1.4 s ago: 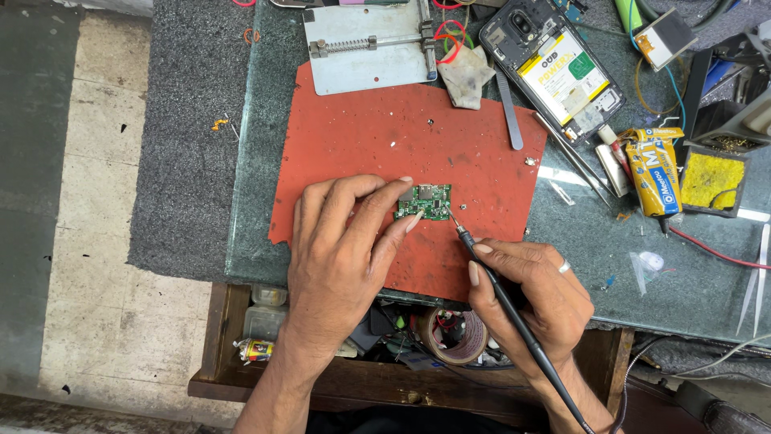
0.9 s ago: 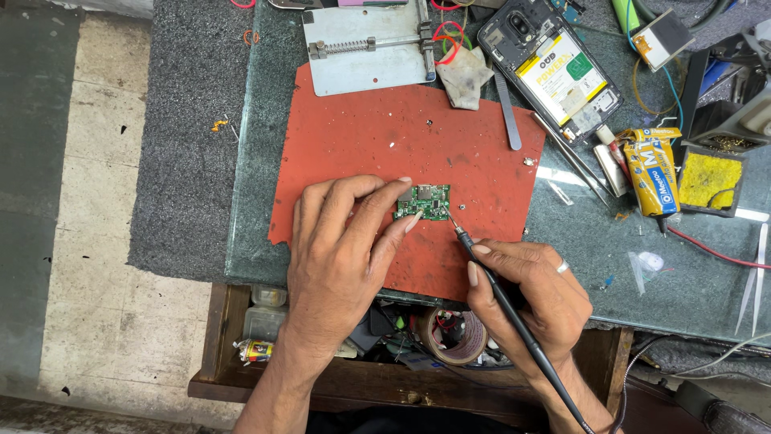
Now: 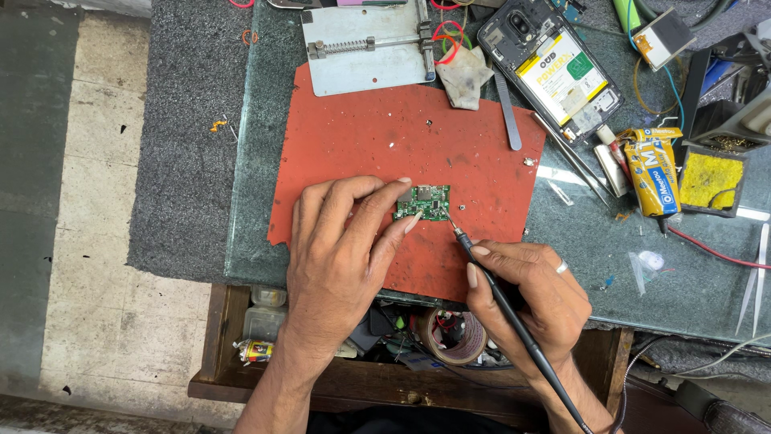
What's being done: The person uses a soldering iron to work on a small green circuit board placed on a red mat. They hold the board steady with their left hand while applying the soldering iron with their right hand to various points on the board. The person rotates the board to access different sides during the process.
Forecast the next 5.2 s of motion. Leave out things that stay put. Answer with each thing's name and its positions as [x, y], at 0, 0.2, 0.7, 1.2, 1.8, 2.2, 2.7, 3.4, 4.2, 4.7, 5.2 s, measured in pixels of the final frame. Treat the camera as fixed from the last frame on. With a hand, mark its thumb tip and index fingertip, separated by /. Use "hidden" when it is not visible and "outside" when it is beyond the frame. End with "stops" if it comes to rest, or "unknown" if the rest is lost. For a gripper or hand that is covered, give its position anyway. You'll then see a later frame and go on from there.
black soldering iron: [518, 324] [519, 325] [529, 329] [540, 330] [544, 334] [543, 331] [511, 326] [511, 323] stops
right hand: [471, 265]/[484, 255] [474, 266]/[487, 257] [489, 266]/[499, 254] [502, 266]/[507, 251] [508, 266]/[509, 252] [504, 265]/[509, 250] [461, 274]/[477, 257] [454, 276]/[467, 252] stops

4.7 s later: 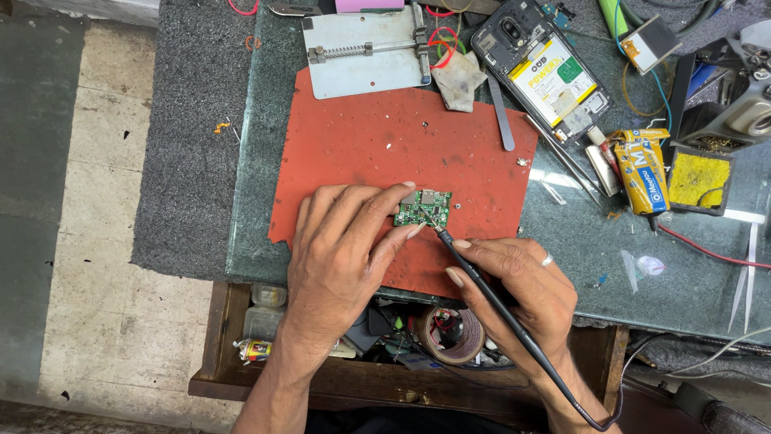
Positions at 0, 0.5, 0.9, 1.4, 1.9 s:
black soldering iron: [506, 313] [506, 313] [505, 313] [510, 316] [528, 324]
right hand: [453, 270]/[463, 245] [453, 268]/[464, 245] [453, 269]/[463, 246] [458, 266]/[469, 248] [485, 267]/[493, 249]

